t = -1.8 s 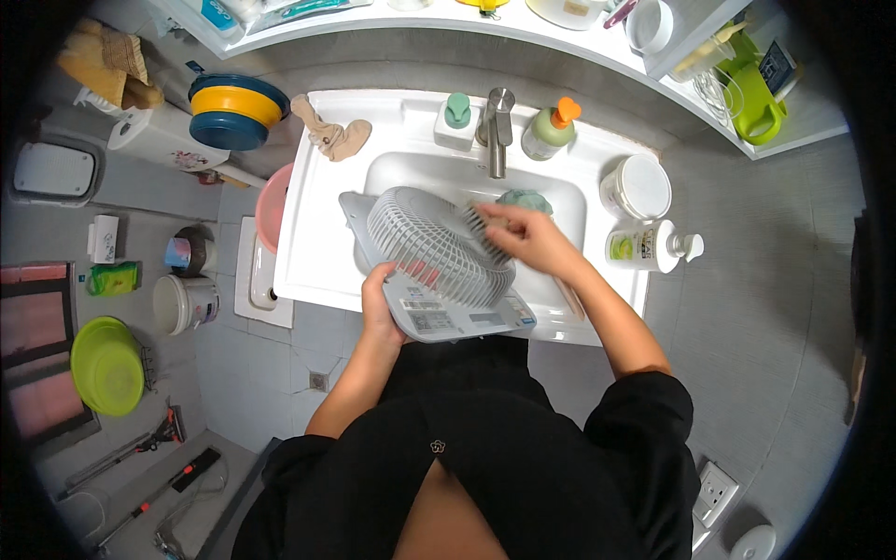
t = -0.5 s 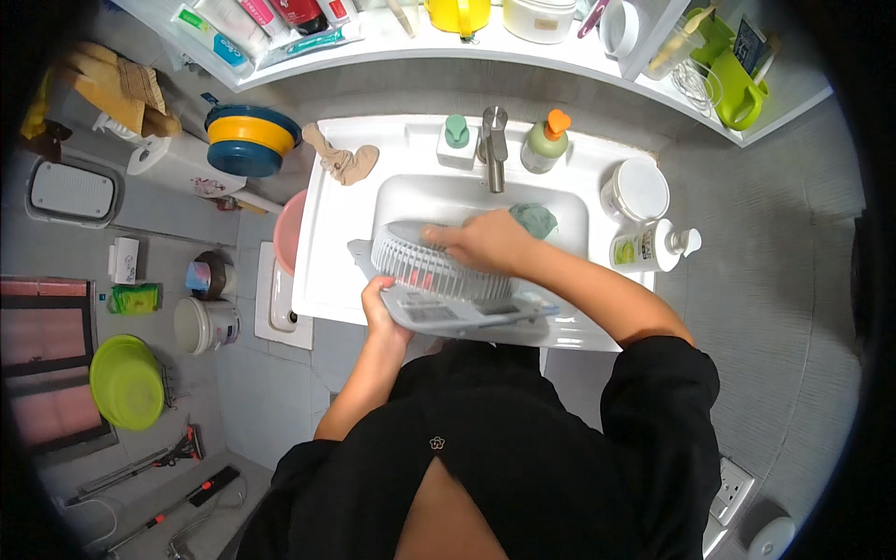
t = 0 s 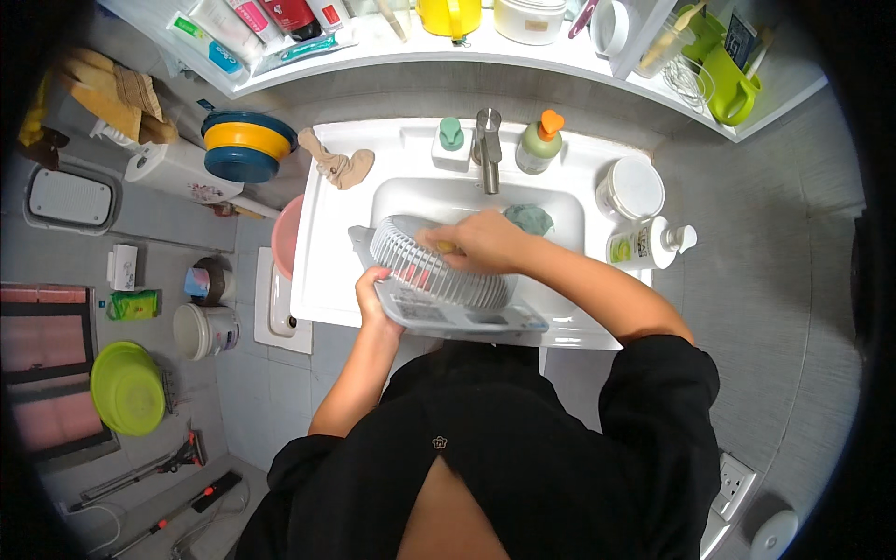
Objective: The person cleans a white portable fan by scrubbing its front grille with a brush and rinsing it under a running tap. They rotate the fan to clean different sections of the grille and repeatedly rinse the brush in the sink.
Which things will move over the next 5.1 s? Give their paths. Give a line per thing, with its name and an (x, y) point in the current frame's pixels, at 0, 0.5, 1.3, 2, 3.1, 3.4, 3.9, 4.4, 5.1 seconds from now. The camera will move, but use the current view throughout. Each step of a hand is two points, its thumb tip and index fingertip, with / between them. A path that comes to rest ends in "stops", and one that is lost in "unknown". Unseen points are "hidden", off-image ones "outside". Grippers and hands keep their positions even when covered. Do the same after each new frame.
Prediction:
white plastic fan grille cover: (445, 277) (442, 278) (425, 271) (434, 281) (440, 279) (445, 278) (443, 285) (449, 287) (441, 280)
wooden-handled scrub brush: (455, 252) (478, 241) (482, 255) (481, 255) (460, 240) (476, 227) (442, 251) (453, 279) (484, 285)
left hand: (384, 267)/(406, 256) (371, 269)/(395, 262) (350, 281)/(386, 259) (399, 297)/(405, 286) (404, 301)/(406, 291) (406, 301)/(408, 293) (408, 304)/(408, 292) (405, 300)/(408, 289) (402, 282)/(409, 273)
right hand: (456, 252)/(435, 235) (466, 242)/(450, 224) (454, 236)/(446, 217) (467, 258)/(452, 241) (450, 241)/(434, 227) (458, 234)/(445, 218) (438, 250)/(414, 235) (453, 280)/(426, 263) (487, 286)/(461, 267)

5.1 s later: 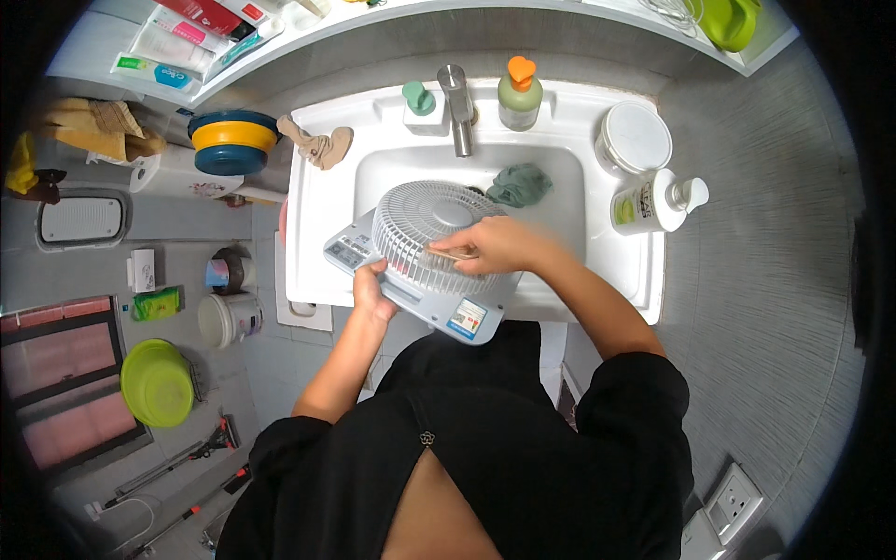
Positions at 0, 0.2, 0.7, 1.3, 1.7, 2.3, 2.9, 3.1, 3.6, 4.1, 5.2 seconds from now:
white plastic fan grille cover: (427, 253) (425, 252) (429, 244) (344, 247) (307, 249) (324, 241) (329, 236) (333, 235) (336, 238) (336, 232) (333, 209)
wooden-handled scrub brush: (462, 258) (466, 252) (491, 307) (505, 281) (434, 246) (408, 234) (419, 241) (426, 243) (418, 259) (399, 289) (320, 189)
left hand: (383, 259)/(394, 249) (381, 259)/(392, 248) (378, 255)/(391, 247) (273, 308)/(286, 287) (266, 320)/(279, 299) (285, 310)/(300, 290) (293, 304)/(307, 287) (295, 303)/(309, 286) (294, 293)/(307, 280) (294, 275)/(306, 263) (290, 281)/(282, 249)
right hand: (466, 258)/(436, 240) (458, 264)/(432, 241) (463, 307)/(436, 296) (487, 279)/(484, 242) (418, 231)/(408, 214) (396, 231)/(387, 192) (417, 235)/(404, 194) (425, 242)/(412, 199) (413, 290)/(399, 232) (398, 313)/(380, 263) (282, 179)/(294, 173)

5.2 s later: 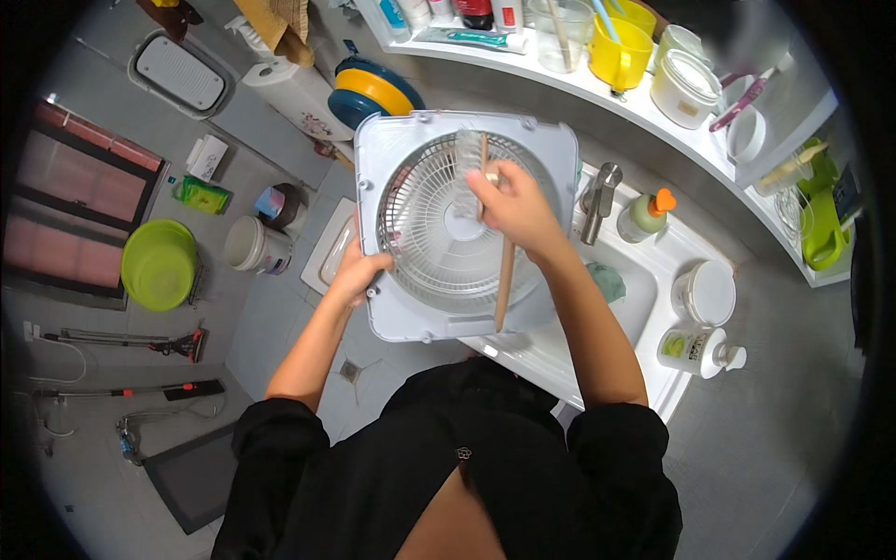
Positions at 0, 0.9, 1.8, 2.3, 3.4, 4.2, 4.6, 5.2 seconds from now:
white plastic fan grille cover: (463, 224) (493, 247) (483, 231) (462, 222) (512, 247) (512, 253) (493, 240) (470, 220)
wooden-handled scrub brush: (489, 210) (473, 265) (452, 262) (446, 294) (538, 284) (520, 318) (521, 306) (523, 272)
left hand: (392, 263)/(394, 229) (424, 305)/(435, 278) (418, 297)/(434, 272) (412, 298)/(408, 273) (441, 287)/(432, 242) (443, 288)/(436, 248) (421, 271)/(423, 235) (397, 228)/(408, 187)
right hand: (466, 181)/(470, 180) (437, 245)/(453, 232) (410, 250)/(425, 247) (420, 277)/(424, 272) (529, 292)/(517, 285) (501, 315)/(482, 308) (494, 304)/(476, 304) (511, 278)/(495, 262)

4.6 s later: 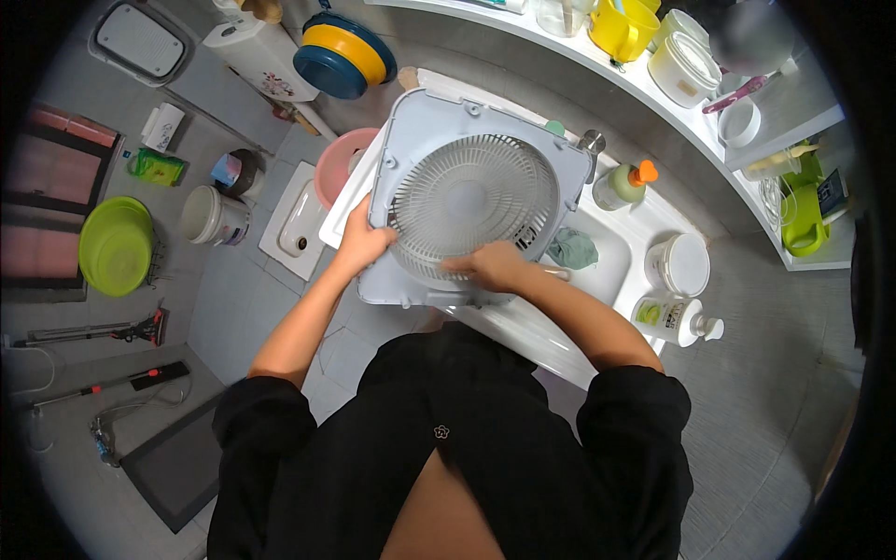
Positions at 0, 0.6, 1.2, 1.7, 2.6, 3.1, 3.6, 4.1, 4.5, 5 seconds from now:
white plastic fan grille cover: (470, 202) (448, 180) (402, 213) (402, 197) (392, 160) (400, 192) (422, 219) (433, 225) (405, 214) (324, 152)
wooden-handled scrub brush: (497, 270) (501, 235) (507, 291) (518, 281) (513, 281) (451, 260) (511, 263) (524, 207) (459, 262) (519, 254)
left hand: (394, 235)/(395, 196) (369, 189)/(381, 145) (325, 175)/(346, 147) (238, 97)/(298, 108) (285, 245)/(286, 201) (314, 237)/(312, 206) (366, 235)/(366, 217) (367, 246)/(372, 227) (324, 253)/(326, 225) (255, 288)/(244, 241)
right hand: (469, 268)/(450, 268) (489, 241)/(471, 225) (494, 276)/(486, 258) (514, 247)/(502, 244) (496, 259)/(488, 234) (428, 269)/(400, 258) (465, 260)/(461, 255) (485, 203)/(487, 203) (451, 273)/(447, 249) (514, 263)/(505, 212)

